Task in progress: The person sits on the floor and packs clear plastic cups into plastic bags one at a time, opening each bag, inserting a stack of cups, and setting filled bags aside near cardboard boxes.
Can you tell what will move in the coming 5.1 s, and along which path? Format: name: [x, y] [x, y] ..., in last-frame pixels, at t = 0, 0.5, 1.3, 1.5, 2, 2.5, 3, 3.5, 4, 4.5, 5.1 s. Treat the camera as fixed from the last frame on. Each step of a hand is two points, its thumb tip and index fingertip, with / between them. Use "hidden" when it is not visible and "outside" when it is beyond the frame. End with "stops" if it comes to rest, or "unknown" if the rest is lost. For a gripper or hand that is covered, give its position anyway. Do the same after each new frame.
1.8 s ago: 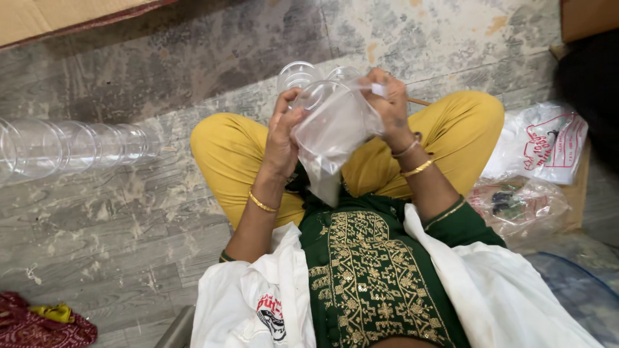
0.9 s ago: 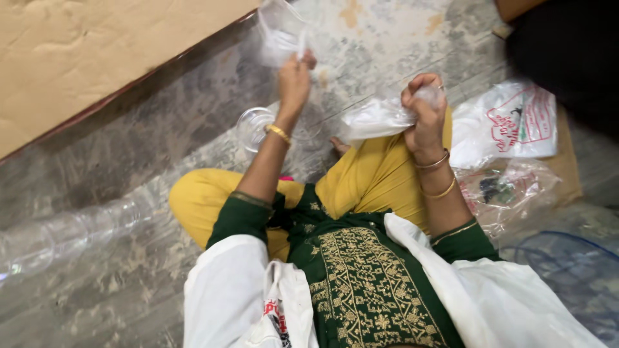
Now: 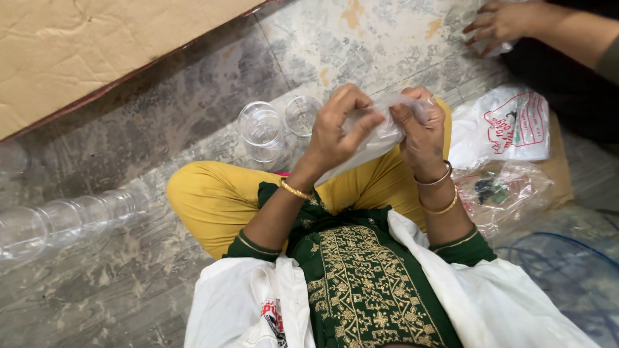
clear plastic cup: [259, 124] [259, 124] [259, 124] [259, 124] [259, 124] [259, 124] [270, 121] [275, 135] [326, 146] [449, 71] [423, 70]
thin clear plastic bag: [375, 137] [347, 171] [347, 169] [346, 169] [338, 161] [300, 149] [286, 142] [284, 140] [338, 127] [455, 58] [422, 68]
left hand: [376, 115]/[367, 112] [355, 129]/[350, 126] [352, 125]/[342, 124] [352, 127]/[344, 127] [316, 116]/[329, 131] [268, 145]/[256, 136] [261, 126]/[251, 125] [263, 146]/[273, 118] [319, 148]/[321, 136] [292, 138]/[293, 136] [336, 150]/[321, 115]
right hand: [393, 103]/[400, 103] [369, 120]/[379, 105] [360, 121]/[384, 105] [365, 116]/[368, 112] [371, 104]/[366, 119] [334, 121]/[340, 120] [297, 115]/[287, 111] [308, 106]/[311, 108] [374, 75]/[371, 81] [482, 33]/[478, 7] [346, 143]/[331, 118]

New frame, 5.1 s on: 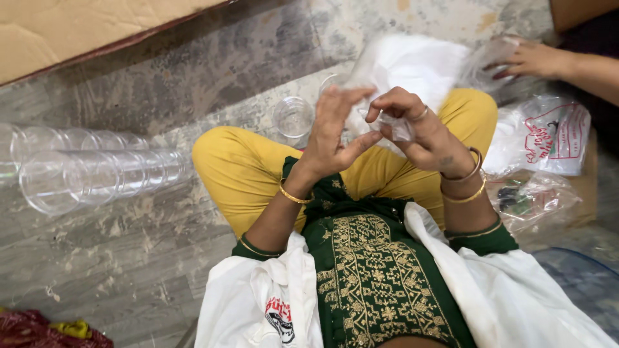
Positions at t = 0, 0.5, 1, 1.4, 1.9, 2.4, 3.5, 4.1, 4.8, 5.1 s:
clear plastic cup: [333, 85] [333, 85] [333, 85] [333, 85] [333, 85] [333, 85] [350, 113] [319, 97] [526, 55] [526, 55]
thin clear plastic bag: [406, 72] [387, 145] [372, 154] [372, 155] [375, 153] [375, 155] [349, 106] [315, 82] [526, 55] [526, 55]
thin clear plastic bag: hidden hidden hidden hidden hidden hidden hidden [365, 112] [363, 88] [360, 107]
left hand: [375, 137]/[368, 98] [376, 136]/[368, 132] [360, 123]/[358, 123] [367, 132]/[365, 117] [362, 133]/[362, 130] [328, 122]/[324, 115] [317, 89]/[321, 80] [298, 57]/[306, 74] [370, 43]/[377, 34] [354, 108]/[354, 99]
right hand: [387, 131]/[379, 102] [391, 114]/[397, 112] [387, 110]/[397, 111] [391, 106]/[398, 110] [392, 104]/[389, 110] [435, 84]/[433, 97] [358, 62]/[362, 67] [380, 46]/[387, 53] [355, 113]/[368, 96] [361, 120]/[378, 84]

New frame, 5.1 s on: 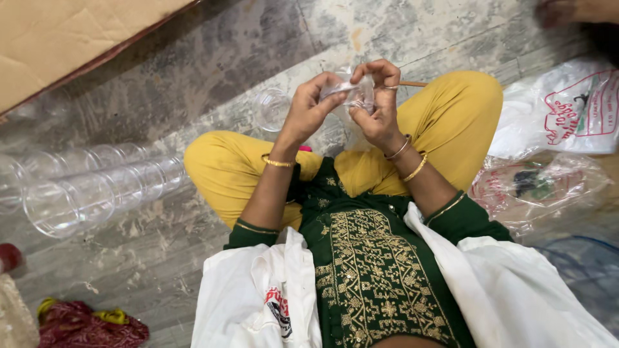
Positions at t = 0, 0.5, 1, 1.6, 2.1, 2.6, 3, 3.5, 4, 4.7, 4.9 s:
thin clear plastic bag: [353, 95] [356, 105] [359, 114] [366, 125] [361, 123] [356, 125] [358, 131] [342, 123] [340, 123] [318, 111] [312, 108]
thin clear plastic bag: hidden hidden [419, 73] [454, 99] [443, 108] [436, 114] [421, 113] [388, 142] [408, 115] [397, 102] [372, 89]
left hand: [347, 97]/[347, 86] [341, 103]/[332, 100] [335, 100]/[332, 102] [345, 110]/[341, 103] [345, 103]/[333, 111] [353, 117]/[345, 93] [340, 109]/[340, 105] [300, 117]/[294, 100] [301, 129]/[304, 126] [278, 84]/[282, 87] [274, 80]/[257, 67]
right hand: [356, 109]/[370, 69] [362, 96]/[369, 92] [347, 106]/[371, 95] [358, 99]/[370, 92] [356, 100]/[372, 79] [368, 87]/[368, 103] [362, 92]/[358, 101] [362, 90]/[370, 94] [357, 85]/[362, 84] [316, 71]/[323, 80] [297, 73]/[303, 71]

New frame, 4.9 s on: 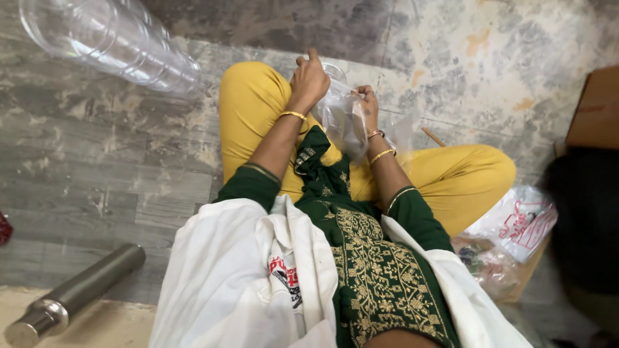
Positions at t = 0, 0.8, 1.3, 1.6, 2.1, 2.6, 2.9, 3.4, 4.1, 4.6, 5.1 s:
tall stack of clear plastic cups: [111, 41] [111, 41] [111, 41] [111, 41] [111, 41] [111, 41] [111, 41] [111, 41] [112, 29] [111, 23] [117, 15]
clear plastic cup: [331, 79] [341, 95] [360, 84] [360, 74] [369, 139] [366, 128] [354, 46] [549, 124] [549, 124] hidden hidden
thin clear plastic bag: [339, 114] [346, 109] [362, 101] [359, 100] [373, 133] [371, 113] [365, 42] [556, 119] [556, 119] hidden hidden
thin clear plastic bag: [397, 130] [399, 136] [398, 150] [394, 148] [409, 133] [422, 138] [410, 136] [397, 143] [367, 129] stops
left hand: [323, 69]/[314, 49] [331, 73]/[328, 75] [358, 52]/[353, 55] [348, 43]/[346, 54] [374, 87]/[381, 101] [383, 56]/[356, 76] outside/[417, 13] [516, 80]/[516, 70] [187, 57]/[118, 74] [203, 45]/[111, 54] [210, 49]/[119, 45]
right hand: [347, 77]/[351, 80] [352, 85]/[341, 84] [345, 85]/[343, 70] [375, 62]/[354, 67] [384, 65]/[375, 86] [395, 66]/[397, 75] [377, 73]/[367, 74] [349, 75]/[347, 74] [359, 75]/[361, 73] [364, 79]/[367, 75] [361, 81]/[362, 77]

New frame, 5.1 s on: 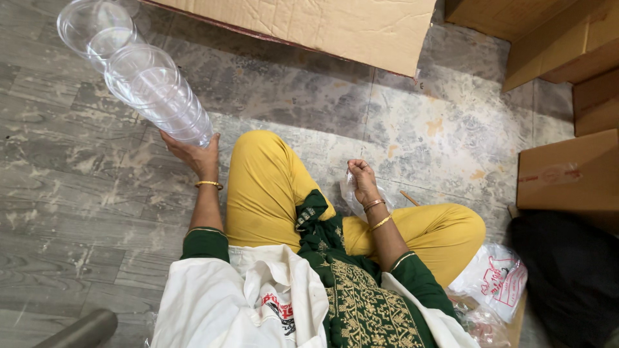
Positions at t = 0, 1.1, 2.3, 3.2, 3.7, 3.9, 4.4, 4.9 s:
tall stack of clear plastic cups: [160, 95] [164, 101] [170, 107] [163, 90] [143, 76] [147, 66] [182, 44] [295, 56]
left hand: [220, 124]/[144, 116] [219, 123]/[147, 120] [227, 133]/[158, 127] [231, 132]/[161, 121] [225, 134]/[156, 116] [225, 130]/[154, 108] [245, 122]/[178, 92] [325, 135]/[282, 92]
right hand: [346, 155]/[347, 152] [346, 154]/[347, 153] [344, 154]/[344, 152] [342, 158]/[342, 157] [338, 167]/[336, 162] [336, 171]/[335, 163] [326, 171]/[325, 164] [323, 197]/[324, 193]

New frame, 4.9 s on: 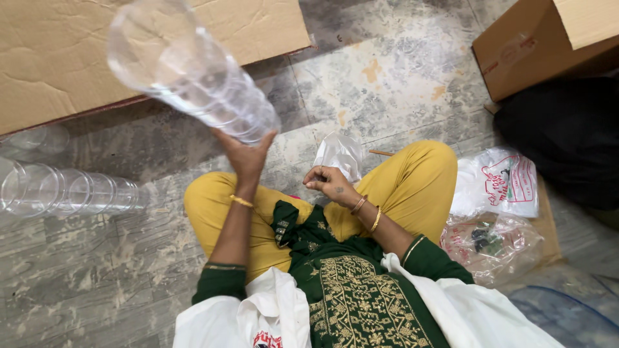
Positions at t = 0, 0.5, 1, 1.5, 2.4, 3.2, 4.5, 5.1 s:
tall stack of clear plastic cups: [198, 82] [270, 89] [284, 97] [297, 96] [304, 109] stops
thin clear plastic bag: [339, 158] [338, 155] [338, 167] [338, 167] [368, 175] [340, 182] [343, 174] [325, 108]
left hand: [274, 133]/[213, 118] [313, 129]/[264, 113] [316, 133]/[270, 112] [318, 135]/[276, 107] [331, 165]/[326, 162] [333, 176]/[327, 162] [314, 164]/[310, 160] [286, 85]/[270, 66]
right hand: [308, 187]/[307, 183] [304, 188]/[304, 186] [303, 192]/[303, 190] [306, 186]/[304, 183] [525, 286]/[457, 154] [352, 159]/[354, 148] [378, 131]/[366, 143] [354, 79]/[356, 73]

